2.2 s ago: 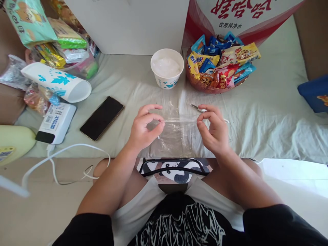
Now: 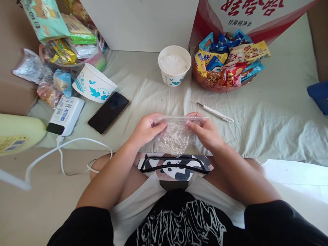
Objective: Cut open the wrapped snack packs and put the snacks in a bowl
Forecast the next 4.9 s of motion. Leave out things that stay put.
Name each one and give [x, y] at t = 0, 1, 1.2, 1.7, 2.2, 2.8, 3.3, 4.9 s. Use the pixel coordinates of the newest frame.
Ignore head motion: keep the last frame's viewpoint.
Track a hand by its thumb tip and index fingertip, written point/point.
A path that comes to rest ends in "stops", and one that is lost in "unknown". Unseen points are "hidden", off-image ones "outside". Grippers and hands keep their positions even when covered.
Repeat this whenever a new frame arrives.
clear plastic wrap: [175, 134] [173, 128] [172, 125] [174, 121] [171, 121] [180, 126] [182, 134] hidden
left hand: [171, 124]/[168, 121] [159, 131]/[168, 129] [163, 133]/[165, 135] [158, 120]/[158, 111] [158, 122]/[165, 115] [179, 127]/[182, 127] [174, 123]/[175, 126] [165, 117]/[168, 119]
right hand: [185, 123]/[185, 121] [184, 135]/[186, 131] [186, 131]/[186, 133] [188, 119]/[191, 111] [176, 132]/[173, 122] [183, 123]/[182, 125] [189, 122]/[186, 127] [169, 79]/[178, 76]

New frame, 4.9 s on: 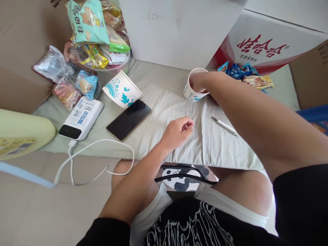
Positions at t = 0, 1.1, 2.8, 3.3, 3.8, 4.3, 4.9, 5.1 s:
clear plastic wrap: [87, 83] [87, 83] [92, 83] [209, 113] [205, 119] [188, 110] [196, 115] [199, 117]
blue snack packets: [87, 85] [87, 85] [91, 85] [208, 118] [203, 120] [188, 110] [190, 114] [192, 117]
white craft knife: [224, 125] [224, 125] [224, 125] [224, 125] [224, 125] [221, 119] [206, 123] [204, 122]
left hand: [192, 127]/[193, 129] [189, 128]/[189, 131] [187, 129]/[183, 125] [195, 125]/[193, 129] [206, 125]/[194, 110] [193, 116]/[177, 102] [193, 127]/[188, 111] [194, 127]/[190, 112]
right hand: [185, 92]/[193, 90] [180, 67]/[185, 70] [97, 94]/[90, 87] [209, 128]/[216, 115] [218, 138]/[211, 136] [224, 123]/[219, 123] [208, 129]/[204, 125] [209, 129]/[202, 124]

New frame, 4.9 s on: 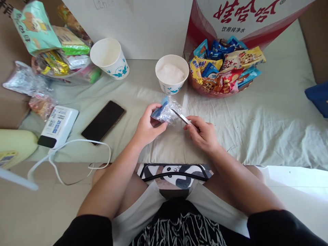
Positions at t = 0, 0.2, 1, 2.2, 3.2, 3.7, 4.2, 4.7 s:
clear plastic wrap: [170, 112] [173, 114] [161, 107] [174, 120] [159, 124] [172, 144] [171, 139] [166, 132]
blue snack packets: [164, 111] [166, 114] [161, 110] [172, 121] [173, 125] [173, 126] [174, 128] [177, 128]
white craft knife: [183, 119] [180, 119] [203, 117] [209, 119] stops
left hand: [168, 125]/[162, 108] [169, 126]/[164, 109] [160, 118]/[152, 101] [146, 115]/[147, 111] [158, 147]/[157, 151] [162, 137]/[162, 124] [166, 125]/[163, 131] [156, 109]/[153, 120]
right hand: [186, 126]/[182, 121] [186, 125]/[180, 120] [206, 122]/[204, 118] [217, 120]/[209, 120] [198, 140]/[191, 136] [190, 141]/[184, 133] [175, 137]/[178, 117] [177, 140]/[181, 126]

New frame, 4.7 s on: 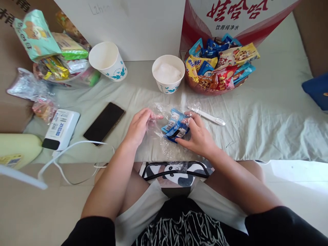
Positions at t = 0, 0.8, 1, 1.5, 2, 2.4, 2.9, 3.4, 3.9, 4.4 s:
clear plastic wrap: [165, 130] [163, 128] [170, 129] [170, 121] [128, 93] [133, 107] [165, 120] [188, 115] [180, 117] [167, 123]
blue snack packets: [176, 126] [185, 134] [216, 115] [207, 54] [203, 54] [204, 61] stops
left hand: [155, 108]/[152, 119] [139, 103]/[137, 113] [140, 103]/[138, 112] [144, 107]/[142, 114] [144, 109]/[141, 116] [161, 131]/[160, 136] [179, 145]/[177, 149] [153, 126]/[153, 119] [177, 143]/[172, 126] [140, 107]/[139, 112]
right hand: [176, 138]/[180, 124] [185, 143]/[188, 126] [205, 127]/[231, 98] [204, 67]/[209, 48] [195, 75]/[196, 60] [187, 110]/[187, 93] [180, 135]/[177, 128] [210, 114]/[201, 112] [208, 123]/[179, 123] [198, 117]/[198, 119]

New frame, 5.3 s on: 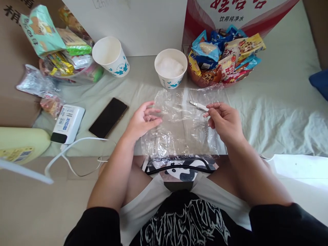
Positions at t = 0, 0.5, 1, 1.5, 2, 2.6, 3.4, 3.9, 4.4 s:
clear plastic wrap: [180, 122] [177, 123] [179, 125] [173, 123] [179, 119] [171, 123] [171, 125] [170, 125] [179, 124]
left hand: [161, 117]/[154, 107] [142, 105]/[144, 110] [150, 110]/[150, 112] [148, 108]/[143, 100] [164, 154]/[174, 150] [150, 122]/[153, 125] [154, 120]/[153, 123] [147, 122]/[147, 126] [157, 125]/[154, 130]
right hand: [206, 108]/[205, 109] [206, 112]/[208, 106] [205, 119]/[204, 109] [188, 146]/[185, 142] [184, 143]/[181, 139] [184, 151]/[172, 139] [175, 151]/[171, 136] [178, 152]/[179, 154] [207, 116]/[211, 122]

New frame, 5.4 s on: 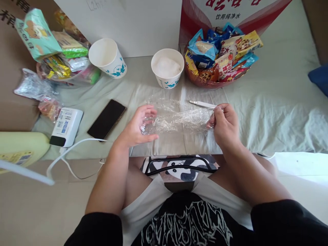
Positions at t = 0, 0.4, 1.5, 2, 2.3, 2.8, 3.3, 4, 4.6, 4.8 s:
clear plastic wrap: [178, 120] [173, 122] [175, 126] [182, 126] [182, 125] [180, 118] [175, 119] [176, 118] [175, 120] [175, 123]
left hand: [158, 133]/[153, 109] [150, 119]/[143, 104] [150, 129]/[146, 113] [156, 120]/[152, 113] [159, 126]/[155, 132] [157, 118]/[148, 119] [150, 109]/[144, 112] [146, 109]/[148, 110] [149, 112]/[143, 110] [150, 112]/[143, 108]
right hand: [214, 103]/[216, 111] [203, 128]/[201, 121] [206, 120]/[200, 116] [219, 114]/[216, 117] [209, 114]/[212, 117] [212, 109]/[213, 108] [202, 117]/[209, 110] [206, 112]/[210, 104] [205, 118]/[210, 102] [205, 121]/[211, 103]

